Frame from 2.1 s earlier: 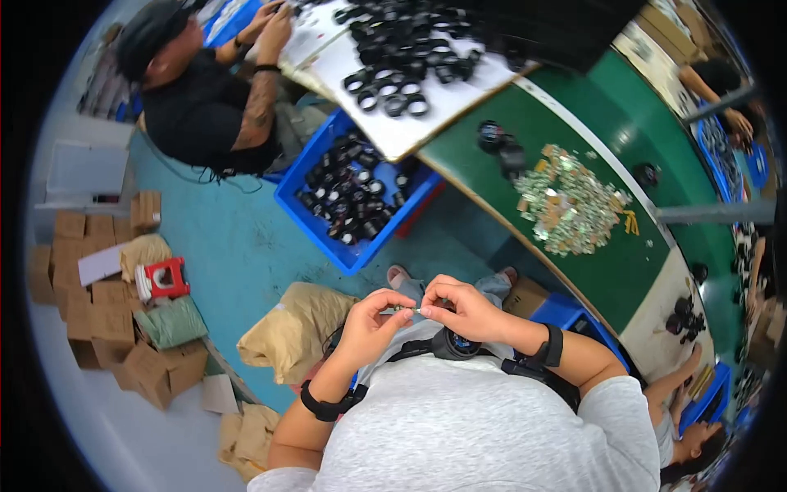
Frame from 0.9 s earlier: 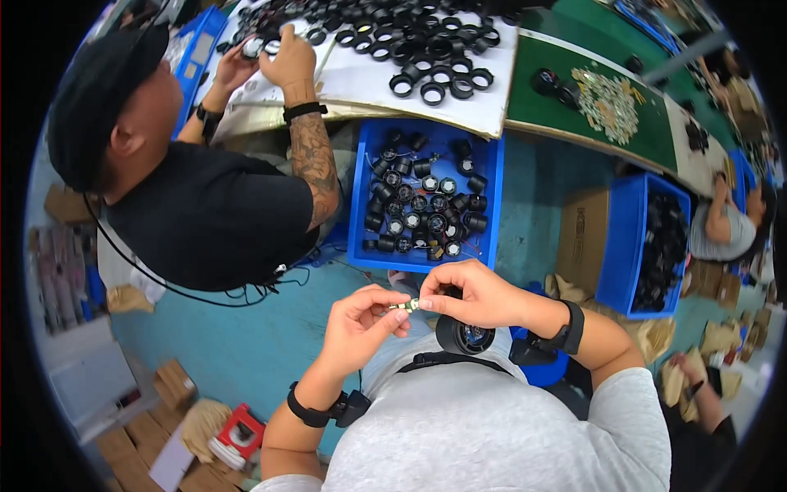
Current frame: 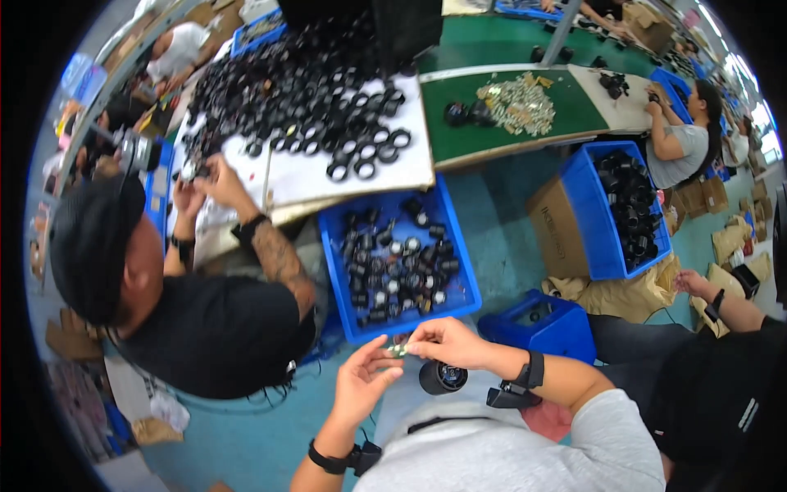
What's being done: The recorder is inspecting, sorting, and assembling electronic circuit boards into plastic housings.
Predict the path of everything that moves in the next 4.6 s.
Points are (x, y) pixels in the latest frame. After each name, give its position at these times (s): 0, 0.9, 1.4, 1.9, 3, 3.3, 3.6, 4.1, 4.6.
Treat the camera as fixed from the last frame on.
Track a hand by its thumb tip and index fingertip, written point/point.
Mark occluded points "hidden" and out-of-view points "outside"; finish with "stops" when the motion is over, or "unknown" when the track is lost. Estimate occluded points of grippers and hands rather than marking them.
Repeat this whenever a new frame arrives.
black cylindrical housing with wires: (444, 375) (450, 57) (458, 60) (484, 55) hidden hidden hidden hidden hidden
small green circuit board: (397, 351) (458, 119) (471, 64) (470, 70) hidden hidden hidden hidden hidden
handful of small circuit boards: hidden hidden hidden (529, 109) (515, 110) (419, 248) (389, 284) stops
left hand: (397, 371)/(387, 342) (396, 318)/(392, 313) (386, 320)/(385, 316) (389, 324)/(388, 320) (393, 339)/(390, 333) (385, 324)/(386, 319) (374, 291)/(383, 286) (381, 294)/(388, 289) (381, 310)/(380, 302)
right hand: (411, 349)/(409, 350) (469, 56)/(478, 59) (465, 66)/(473, 60) (517, 120)/(538, 105) (518, 93)/(514, 94) (431, 258)/(432, 254) (384, 296)/(387, 293) (384, 297)/(389, 288) (446, 255)/(449, 250)

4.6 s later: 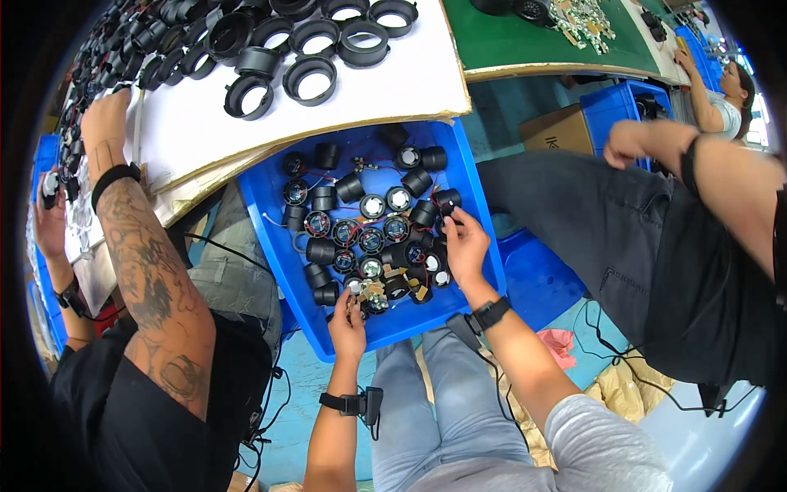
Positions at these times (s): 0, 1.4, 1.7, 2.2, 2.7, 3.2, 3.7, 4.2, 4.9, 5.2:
black cylindrical housing with wires: (450, 226) (401, 289) (391, 283) (394, 291) (394, 292) (396, 287) (410, 248) (493, 13) (487, 21) (487, 21)
small green circuit board: (353, 290) (363, 317) (368, 314) (366, 320) (373, 320) (380, 324) (404, 226) hidden hidden hidden
left hand: (355, 306)/(351, 292) (364, 322)/(352, 298) (368, 322)/(366, 311) (370, 329)/(364, 306) (374, 328)/(373, 307) (378, 330)/(379, 318) (360, 315)/(326, 278) (334, 317)/(321, 300) (360, 297)/(349, 285) (361, 320)/(352, 307)
right hand: (448, 220)/(451, 212) (386, 307)/(386, 306) (385, 314)/(387, 314) (387, 323)/(387, 321) (383, 320)/(384, 315) (387, 326)/(390, 321) (421, 236)/(419, 233) (491, 6)/outside (499, 44)/(509, 29) outside

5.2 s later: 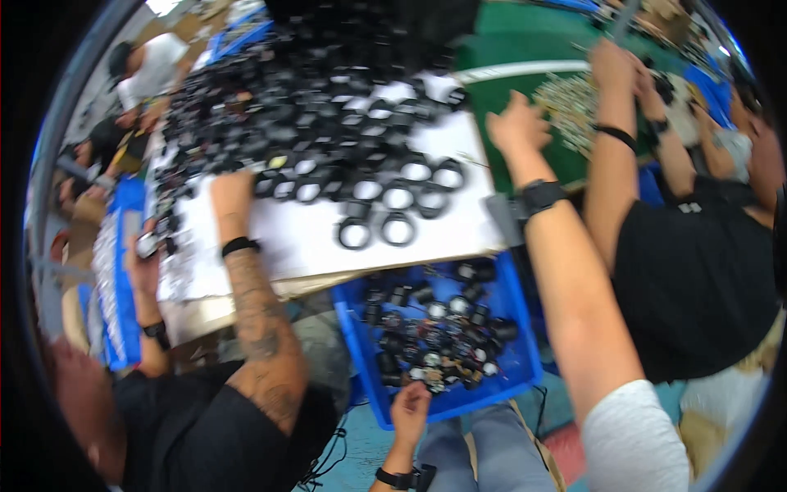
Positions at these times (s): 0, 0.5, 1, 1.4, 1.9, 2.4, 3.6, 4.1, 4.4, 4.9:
black cylindrical housing with blue interior: (527, 122) (527, 95) outside outside outside (154, 438) (82, 291) (85, 274) (87, 264) (91, 251)
left hand: (426, 395)/(420, 384) (425, 449)/(420, 438) unknown
right hand: (496, 115)/(521, 95) (522, 129)/(550, 90) outside outside outside (148, 431)/(152, 424) (81, 290)/(85, 282) (97, 253)/(99, 246) (98, 259)/(100, 255) (74, 318)/(73, 312)

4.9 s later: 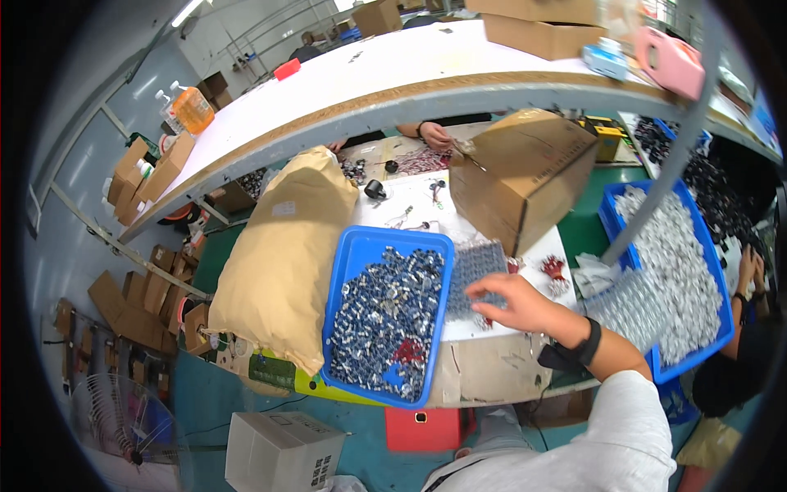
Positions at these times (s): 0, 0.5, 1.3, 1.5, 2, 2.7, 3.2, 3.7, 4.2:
black cylindrical housing with wires: hidden hidden hidden hidden hidden hidden (743, 345) (757, 328) (759, 325)
left hand: (367, 490)/(367, 491) outside (593, 482)/(592, 475) (636, 482)/(637, 474) unknown
right hand: (475, 310)/(469, 293) (600, 481)/(608, 470) unknown

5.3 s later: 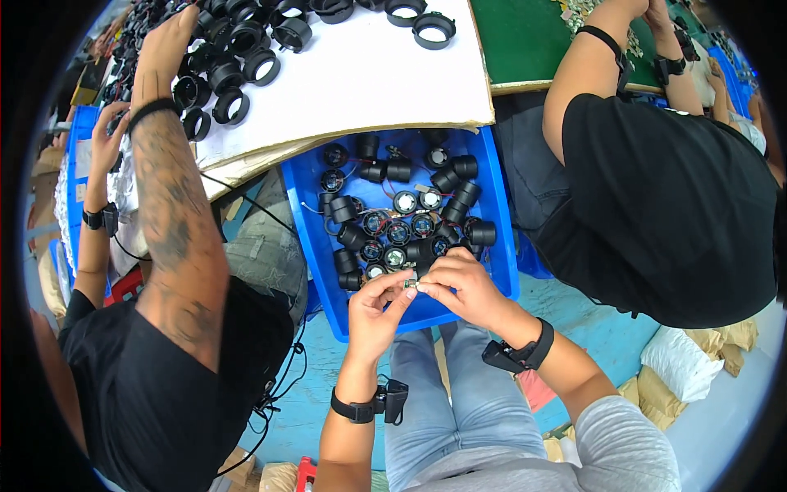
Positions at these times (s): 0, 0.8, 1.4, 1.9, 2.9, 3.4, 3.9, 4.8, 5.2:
black cylindrical housing with wires: (425, 267) (422, 251) (416, 245) (514, 50) hidden hidden hidden hidden hidden
small green circuit board: (411, 284) (407, 278) (399, 262) (519, 13) hidden hidden hidden hidden hidden
black housing with wired circuit board: hidden (375, 219) (375, 219) (378, 226) (353, 206) (492, 38) (502, 24) stops
left hand: (410, 291)/(404, 273) (404, 286)/(402, 273) (397, 270)/(395, 257) (390, 234)/(387, 222) (295, 213)/(290, 201) outside (365, 133)/(354, 120) (395, 272)/(396, 248) (369, 235)/(379, 226)
right hand: (425, 286)/(424, 281) (422, 281)/(422, 278) (411, 263)/(406, 262) (517, 20)/(515, 12) (390, 247)/(397, 206) (393, 231)/(393, 220) (410, 247)/(413, 210) (476, 236)/(471, 233) (456, 229)/(450, 222)

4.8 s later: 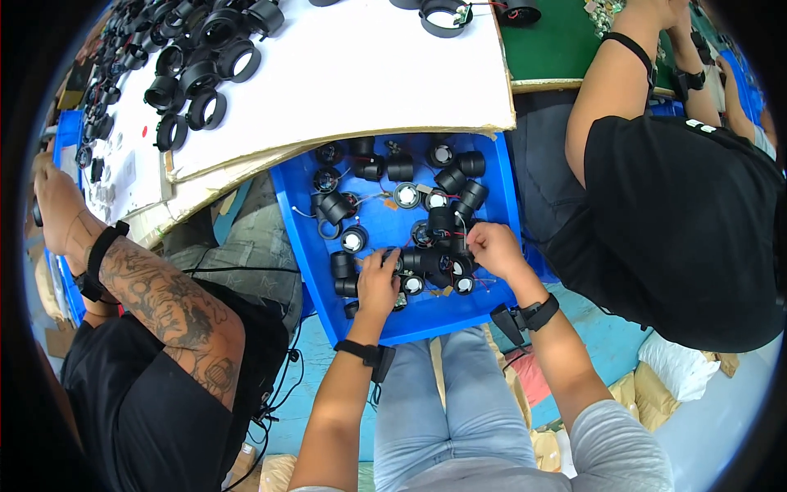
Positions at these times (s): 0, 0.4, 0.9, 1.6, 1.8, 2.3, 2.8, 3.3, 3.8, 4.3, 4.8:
black housing with wired circuit board: (459, 256) (465, 260) (458, 262) (453, 261) (464, 259) (535, 39) (523, 13) stops
black cylindrical housing with wires: (386, 260) (382, 247) (381, 221) (381, 221) (381, 221) (381, 221) (381, 221) (383, 217) (401, 273) (409, 258) (411, 267)
small green circuit board: hidden hidden hidden hidden (373, 265) (360, 288) (351, 291) (354, 282) (372, 276) (390, 281) (399, 296)
left hand: (393, 277)/(394, 253) (365, 240)/(375, 229) (365, 238)/(364, 225) (375, 257)/(379, 251) (377, 274)/(374, 260) (364, 294)/(357, 279) (352, 298)/(346, 286) (353, 284)/(350, 276) (367, 283)/(364, 272) (386, 289)/(385, 277) (395, 302)/(398, 291)
right hand: (480, 241)/(474, 238) (459, 236)/(453, 228) (466, 221)/(471, 196) (457, 238)/(454, 232) (468, 230)/(466, 225) (568, 1)/outside (433, 228)/(433, 227) (386, 222)/(389, 223) (393, 283)/(397, 279) (402, 288)/(399, 279) (411, 302)/(410, 291)

